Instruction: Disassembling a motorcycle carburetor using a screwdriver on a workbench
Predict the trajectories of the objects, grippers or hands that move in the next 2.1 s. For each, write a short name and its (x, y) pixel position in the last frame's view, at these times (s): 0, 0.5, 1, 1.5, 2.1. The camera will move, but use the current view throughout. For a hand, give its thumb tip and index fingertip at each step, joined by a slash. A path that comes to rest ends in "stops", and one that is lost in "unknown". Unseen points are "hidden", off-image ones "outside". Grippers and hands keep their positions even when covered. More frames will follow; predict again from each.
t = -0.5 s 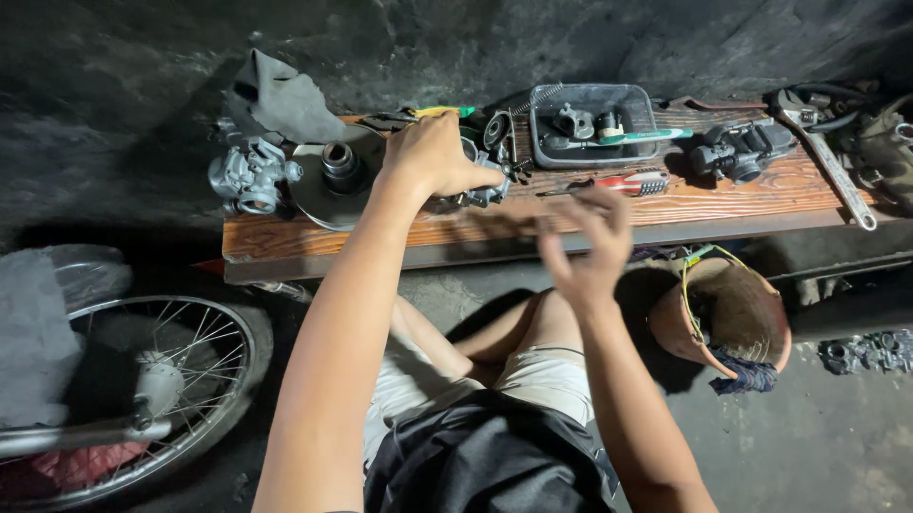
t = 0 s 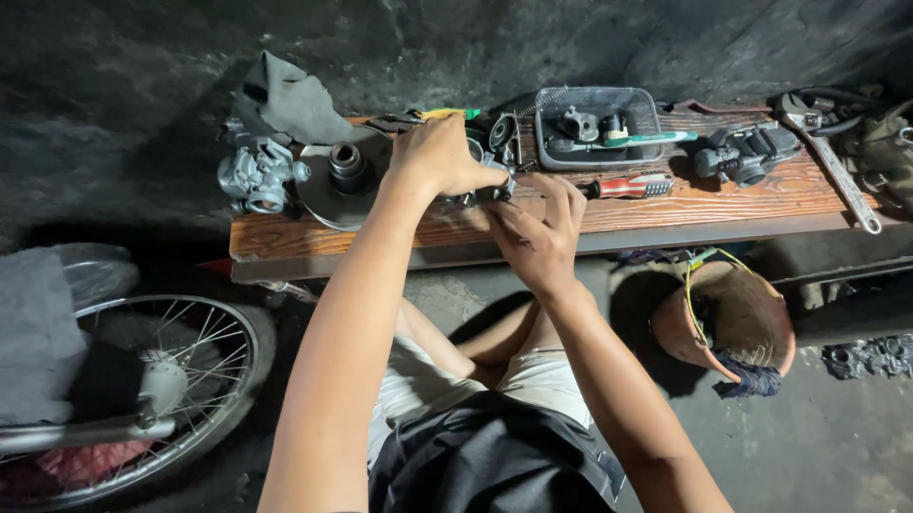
silver metal carburetor: (478, 172) (475, 174) (477, 174) (475, 192) (465, 198)
left hand: (514, 177)/(460, 137) (515, 180)/(458, 138) (493, 162)/(479, 144) (463, 196)/(466, 147) (454, 215)/(451, 174)
right hand: (489, 205)/(493, 206) (536, 183)/(543, 174) (563, 185)/(562, 181) (565, 187)/(564, 182) (575, 188)/(567, 184)

